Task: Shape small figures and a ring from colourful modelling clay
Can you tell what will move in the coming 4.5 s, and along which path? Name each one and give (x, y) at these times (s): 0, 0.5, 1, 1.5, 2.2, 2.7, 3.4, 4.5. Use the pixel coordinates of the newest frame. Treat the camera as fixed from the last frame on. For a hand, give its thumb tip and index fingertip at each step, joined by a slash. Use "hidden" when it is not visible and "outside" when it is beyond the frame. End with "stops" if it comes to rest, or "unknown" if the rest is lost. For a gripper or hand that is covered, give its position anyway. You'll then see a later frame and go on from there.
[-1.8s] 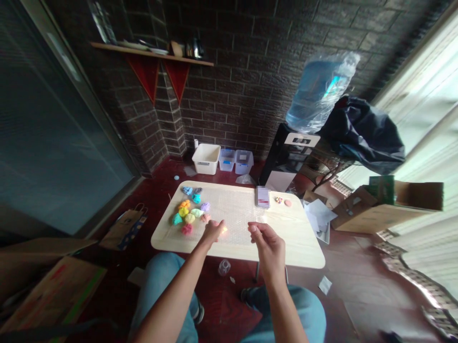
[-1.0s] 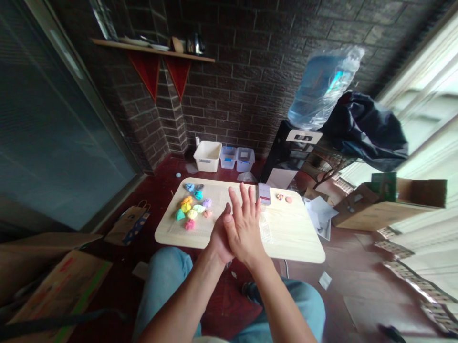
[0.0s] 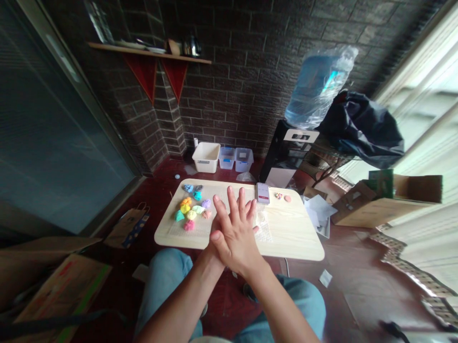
left hand: (213, 208)/(232, 192) (223, 203)/(246, 192) (218, 210)/(236, 195) (222, 210)/(234, 195) (228, 212)/(250, 203) (225, 210)/(238, 199) (232, 206)/(253, 201) (221, 211)/(234, 195)
right hand: (209, 229)/(215, 196) (205, 235)/(214, 199) (205, 236)/(211, 202) (208, 236)/(212, 203) (212, 221)/(214, 195) (214, 220)/(215, 196) (216, 221)/(215, 196) (207, 241)/(208, 206)

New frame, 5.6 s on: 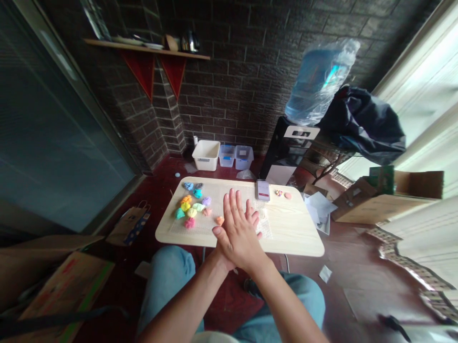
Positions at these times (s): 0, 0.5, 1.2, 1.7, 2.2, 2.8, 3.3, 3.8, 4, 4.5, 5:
right hand: (215, 228)/(227, 197) (219, 225)/(227, 196) (208, 243)/(213, 207) (208, 240)/(213, 205) (210, 236)/(216, 202) (224, 220)/(223, 196) (253, 210)/(248, 201) (226, 231)/(230, 203) (226, 234)/(229, 204) (221, 232)/(227, 202) (221, 234)/(224, 205)

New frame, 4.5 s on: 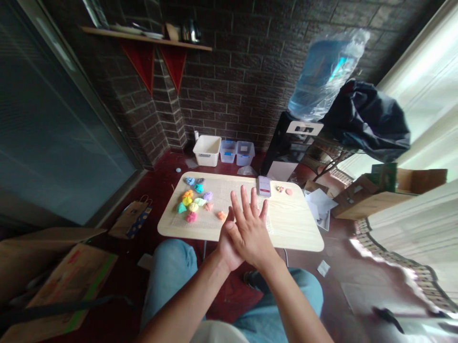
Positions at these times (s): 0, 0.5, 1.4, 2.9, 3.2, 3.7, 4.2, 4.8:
small orange clay piece: hidden hidden (233, 230) (251, 216) hidden hidden hidden hidden
left hand: (232, 207)/(246, 193) (229, 207)/(246, 197) (231, 206)/(250, 203) (213, 217)/(220, 215) (216, 233)/(218, 234) (217, 235)/(219, 235) (214, 233)/(217, 233) (225, 231)/(229, 211)
right hand: (224, 226)/(230, 196) (224, 228)/(228, 199) (245, 225)/(241, 222) (242, 209)/(243, 210) (237, 216)/(240, 213) (238, 218)/(240, 214) (226, 217)/(228, 214) (227, 222)/(228, 223)

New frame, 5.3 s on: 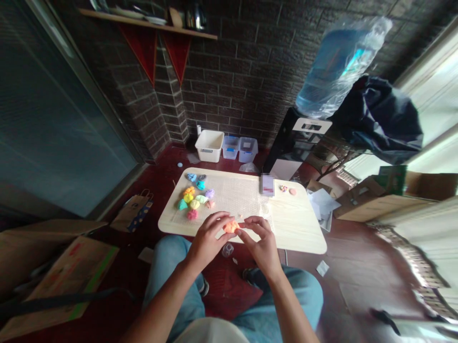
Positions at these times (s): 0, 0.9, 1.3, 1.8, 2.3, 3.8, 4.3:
orange clay lump: (231, 227) (236, 236) (238, 237) (240, 239) (237, 236) (232, 230) (224, 214)
small orange clay piece: hidden hidden hidden hidden (247, 231) (248, 232) (267, 226)
left hand: (232, 231)/(236, 219) (231, 233)/(239, 221) (234, 236)/(245, 225) (236, 237)/(244, 226) (237, 235)/(240, 223) (237, 233)/(236, 221) (228, 215)/(225, 212)
right hand: (238, 230)/(238, 226) (245, 234)/(244, 233) (246, 234)/(244, 236) (249, 234)/(249, 240) (248, 235)/(246, 235) (251, 231)/(251, 235) (270, 226)/(269, 221)

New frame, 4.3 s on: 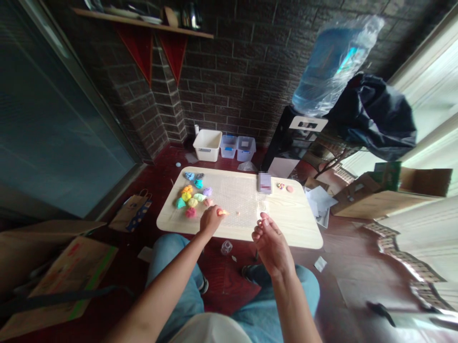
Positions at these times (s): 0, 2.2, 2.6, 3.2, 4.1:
left hand: (225, 213)/(222, 210) (238, 219)/(248, 203) (208, 211)/(224, 196) (227, 215)/(247, 205) (222, 216)/(235, 200)
right hand: (264, 220)/(264, 216) (196, 234)/(199, 201) (192, 245)/(199, 208) (206, 227)/(213, 194) (204, 240)/(212, 204)

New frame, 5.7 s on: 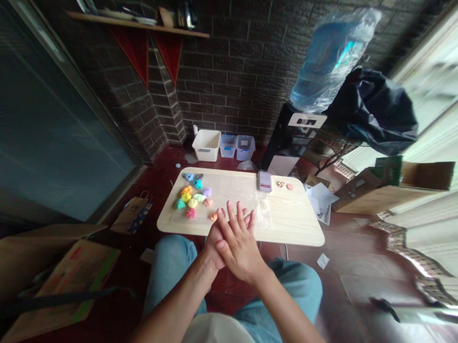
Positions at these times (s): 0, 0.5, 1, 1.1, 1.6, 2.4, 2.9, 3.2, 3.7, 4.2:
small orange clay piece: hidden hidden hidden hidden (243, 229) (231, 223) (233, 227) (235, 230) (207, 216) (207, 213)
right hand: (216, 237)/(219, 208) (212, 241)/(215, 212) (215, 236)/(218, 206) (217, 228)/(220, 199) (264, 197)/(252, 181) (253, 215)/(246, 205) (238, 203)/(239, 184) (247, 199)/(239, 185) (262, 206)/(258, 201) (238, 210)/(240, 208)

